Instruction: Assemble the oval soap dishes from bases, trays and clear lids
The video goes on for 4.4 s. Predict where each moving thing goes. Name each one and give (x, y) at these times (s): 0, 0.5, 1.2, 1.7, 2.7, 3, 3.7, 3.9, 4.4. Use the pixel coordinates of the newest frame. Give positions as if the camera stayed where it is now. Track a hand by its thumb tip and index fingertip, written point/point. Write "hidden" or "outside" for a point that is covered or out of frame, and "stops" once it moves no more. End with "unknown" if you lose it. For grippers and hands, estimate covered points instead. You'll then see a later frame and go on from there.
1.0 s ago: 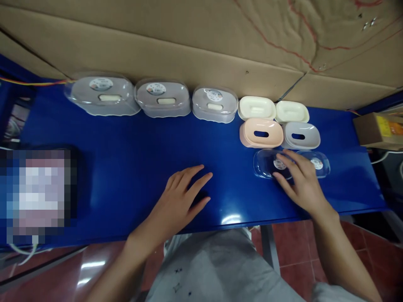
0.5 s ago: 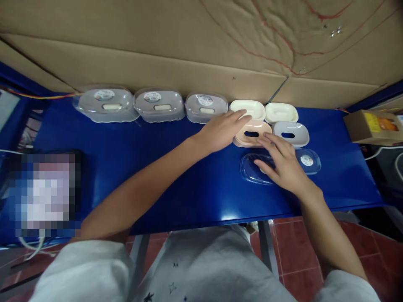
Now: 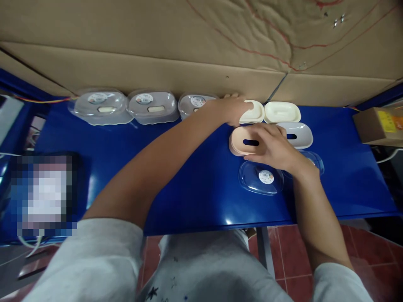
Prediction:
cream oval soap dish base: (250, 112) (239, 136) (178, 182) (194, 177) (196, 184) (198, 187) (198, 183) (198, 181) (197, 178)
pink slotted soap tray: (248, 141) (263, 138) (204, 177) (197, 179) (199, 188) (201, 192) (199, 185) (201, 185) (203, 181)
left hand: (241, 126)/(250, 112) (240, 145)/(244, 126) (189, 208)/(191, 144) (191, 202)/(199, 156) (192, 203)/(203, 165) (190, 203)/(206, 168) (184, 193)/(202, 167) (185, 193)/(201, 168) (189, 195)/(200, 162)
right hand: (245, 157)/(244, 131) (260, 156)/(262, 125) (203, 192)/(195, 168) (196, 198)/(186, 168) (197, 205)/(194, 180) (204, 206)/(196, 184) (203, 194)/(193, 178) (202, 197)/(194, 177) unknown

